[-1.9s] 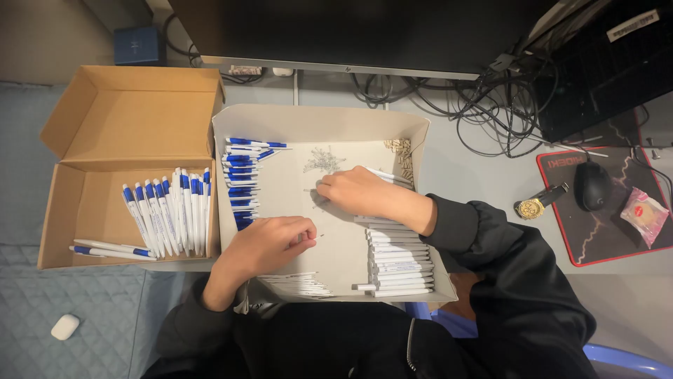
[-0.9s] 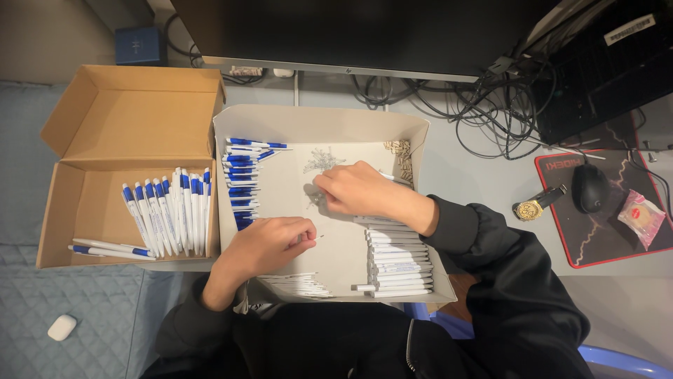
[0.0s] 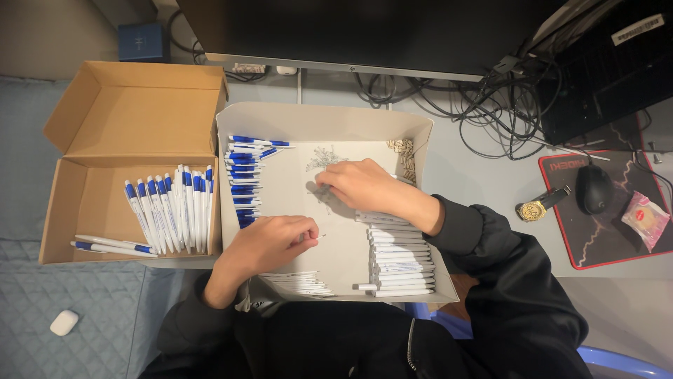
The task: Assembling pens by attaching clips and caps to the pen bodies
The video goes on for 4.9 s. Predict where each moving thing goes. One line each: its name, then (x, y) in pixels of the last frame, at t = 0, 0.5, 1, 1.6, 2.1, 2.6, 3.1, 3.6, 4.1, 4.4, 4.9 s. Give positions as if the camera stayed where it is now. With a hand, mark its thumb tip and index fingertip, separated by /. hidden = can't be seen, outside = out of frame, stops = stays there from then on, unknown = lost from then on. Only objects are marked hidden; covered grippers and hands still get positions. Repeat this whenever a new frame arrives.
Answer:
thin white ink refill: (314, 237) (314, 237) (292, 203) (327, 218) (324, 226) (296, 226) (289, 228) (287, 228) (286, 228) (297, 217) (327, 215)
small metal spring: hidden hidden (347, 174) (350, 215) (340, 226) (312, 220) (305, 224) (303, 223) (302, 225) (308, 215) (336, 216)
left hand: (308, 243)/(309, 242) (308, 242)/(308, 242) (282, 212)/(304, 198) (310, 223)/(331, 214) (324, 233)/(337, 220) (295, 232)/(301, 227) (289, 232)/(291, 227) (285, 233)/(287, 228) (284, 233)/(288, 231) (291, 221)/(290, 223) (319, 218)/(318, 215)
right hand: (335, 188)/(322, 186) (326, 181)/(342, 189) (359, 177)/(355, 179) (362, 213)/(358, 211) (344, 226)/(339, 227) (364, 220)/(365, 217) (377, 227)/(375, 224) (378, 226)/(377, 226) (380, 225)/(381, 224) (376, 230)/(379, 225) (368, 223)/(367, 213)

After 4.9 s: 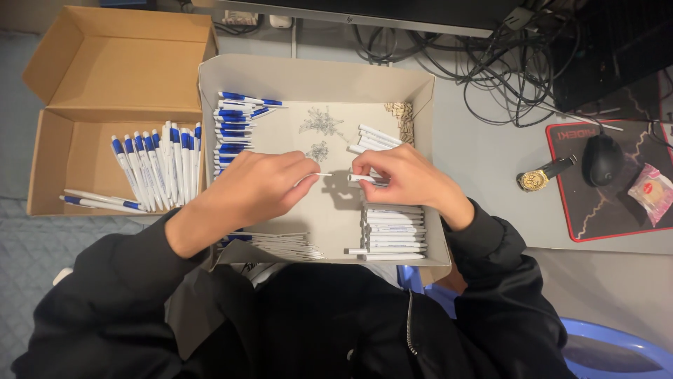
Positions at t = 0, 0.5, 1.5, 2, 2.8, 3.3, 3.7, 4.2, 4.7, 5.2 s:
thin white ink refill: (319, 174) (335, 176) hidden hidden hidden hidden hidden hidden hidden hidden
small metal spring: (328, 175) (342, 177) hidden hidden hidden hidden hidden hidden hidden hidden
white pen barrel: (366, 179) (362, 181) (354, 180) (355, 178) (353, 179) (344, 198) (338, 196) (325, 198) stops
blue and white pen cap with clip: hidden hidden hidden hidden (265, 126) (304, 211) (303, 210) stops
left hand: (310, 176)/(309, 174) (321, 174)/(313, 181) (237, 100)/(236, 98) (221, 104)/(227, 117) (268, 134)/(270, 119) (308, 212)/(331, 197) (307, 211)/(329, 199) (302, 204)/(325, 193) stops
right hand: (362, 185)/(361, 175) (359, 185)/(358, 179) (355, 185)/(349, 180) (354, 184)/(353, 178) (354, 185)/(348, 182) (345, 199)/(339, 200) (344, 197)/(333, 190) (398, 113)/(403, 116) stops

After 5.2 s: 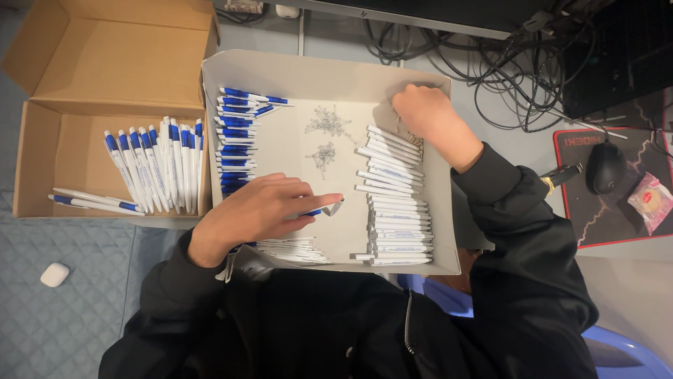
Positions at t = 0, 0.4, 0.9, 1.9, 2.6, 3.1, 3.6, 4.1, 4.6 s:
white pen barrel: (334, 207) (334, 207) (335, 206) (334, 206) (334, 208) (334, 208) (336, 210) (341, 215) (350, 198)
blue and white pen cap with clip: (311, 213) (311, 212) (311, 211) (312, 215) (315, 227) (314, 222) (305, 187) (305, 181) (306, 180)
small beige pen clicker part: hidden hidden hidden hidden hidden hidden hidden (339, 214) (336, 186)
left hand: (311, 214)/(337, 200) (311, 214)/(336, 200) (312, 213)/(336, 199) (312, 217)/(331, 203) (315, 231)/(332, 209) (315, 227)/(329, 205) (307, 195)/(314, 183) (307, 190)/(320, 176) (308, 187)/(321, 172)
right hand: (410, 113)/(413, 117) (402, 115)/(406, 113) (362, 169)/(355, 174) (351, 201)/(348, 205) (342, 199)/(344, 200) (338, 197)/(341, 200) (338, 210)/(327, 207) (343, 223)/(325, 223) (341, 198)/(336, 197)

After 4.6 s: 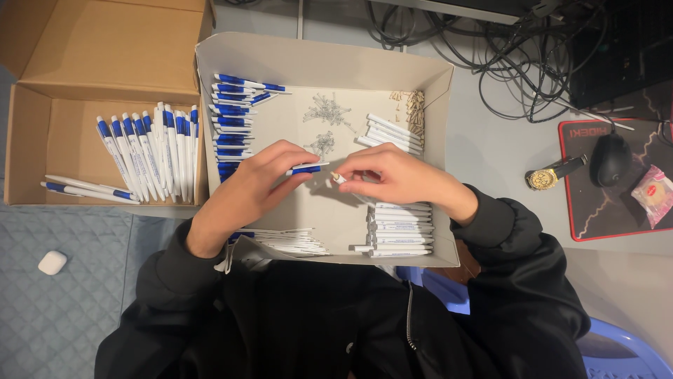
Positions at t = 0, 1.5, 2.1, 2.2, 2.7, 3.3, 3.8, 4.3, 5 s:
blue and white pen cap with clip: (305, 168) (307, 185) (299, 192) (308, 187) (302, 186) (304, 187) (308, 188) (301, 194) (304, 193)
left hand: (307, 176)/(320, 161) (316, 189)/(325, 183) (307, 197)/(318, 190) (307, 188)/(323, 184) (315, 196)/(326, 184) (314, 194)/(324, 186) (317, 189)/(315, 193) (315, 203)/(322, 189) (319, 197)/(317, 197)
right hand: (341, 187)/(336, 186) (346, 198)/(335, 171) (387, 180)/(377, 175) (386, 179)/(375, 175) (387, 179)/(375, 183) (387, 177)/(382, 189) (381, 183)/(377, 190) (377, 186)/(383, 199) (379, 192)/(368, 180)

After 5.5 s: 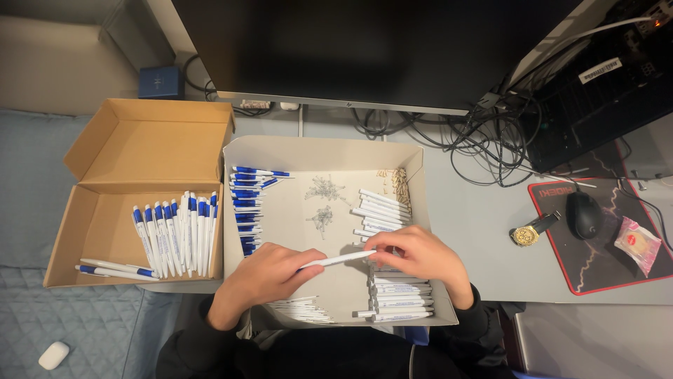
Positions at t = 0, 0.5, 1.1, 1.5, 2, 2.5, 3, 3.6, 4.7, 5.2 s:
right hand: (373, 256)/(364, 253) (372, 255)/(367, 261) (370, 256)/(371, 260) (371, 256)/(370, 260) (370, 256)/(378, 268) (370, 262)/(370, 263) (370, 258)/(362, 260) (372, 257)/(382, 272) stops

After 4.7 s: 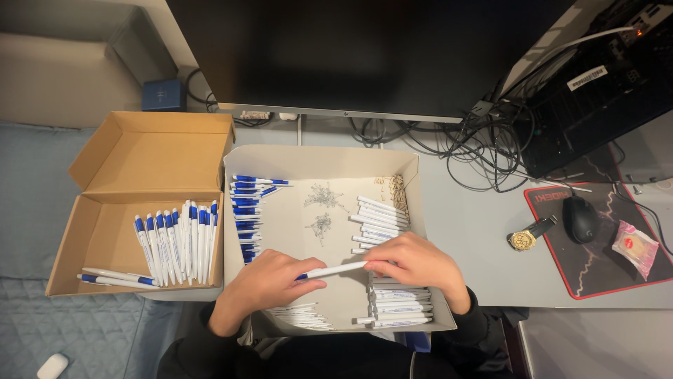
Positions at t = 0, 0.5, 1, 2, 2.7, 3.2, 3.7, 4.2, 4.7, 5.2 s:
right hand: (367, 264)/(375, 274) (371, 262)/(375, 277) (369, 265)/(365, 268) (368, 270)/(381, 280) (365, 274)/(364, 272) (365, 267)/(369, 275) (363, 273)/(366, 273) (365, 269)/(367, 280) (364, 274)/(355, 274) (364, 270)/(370, 281)

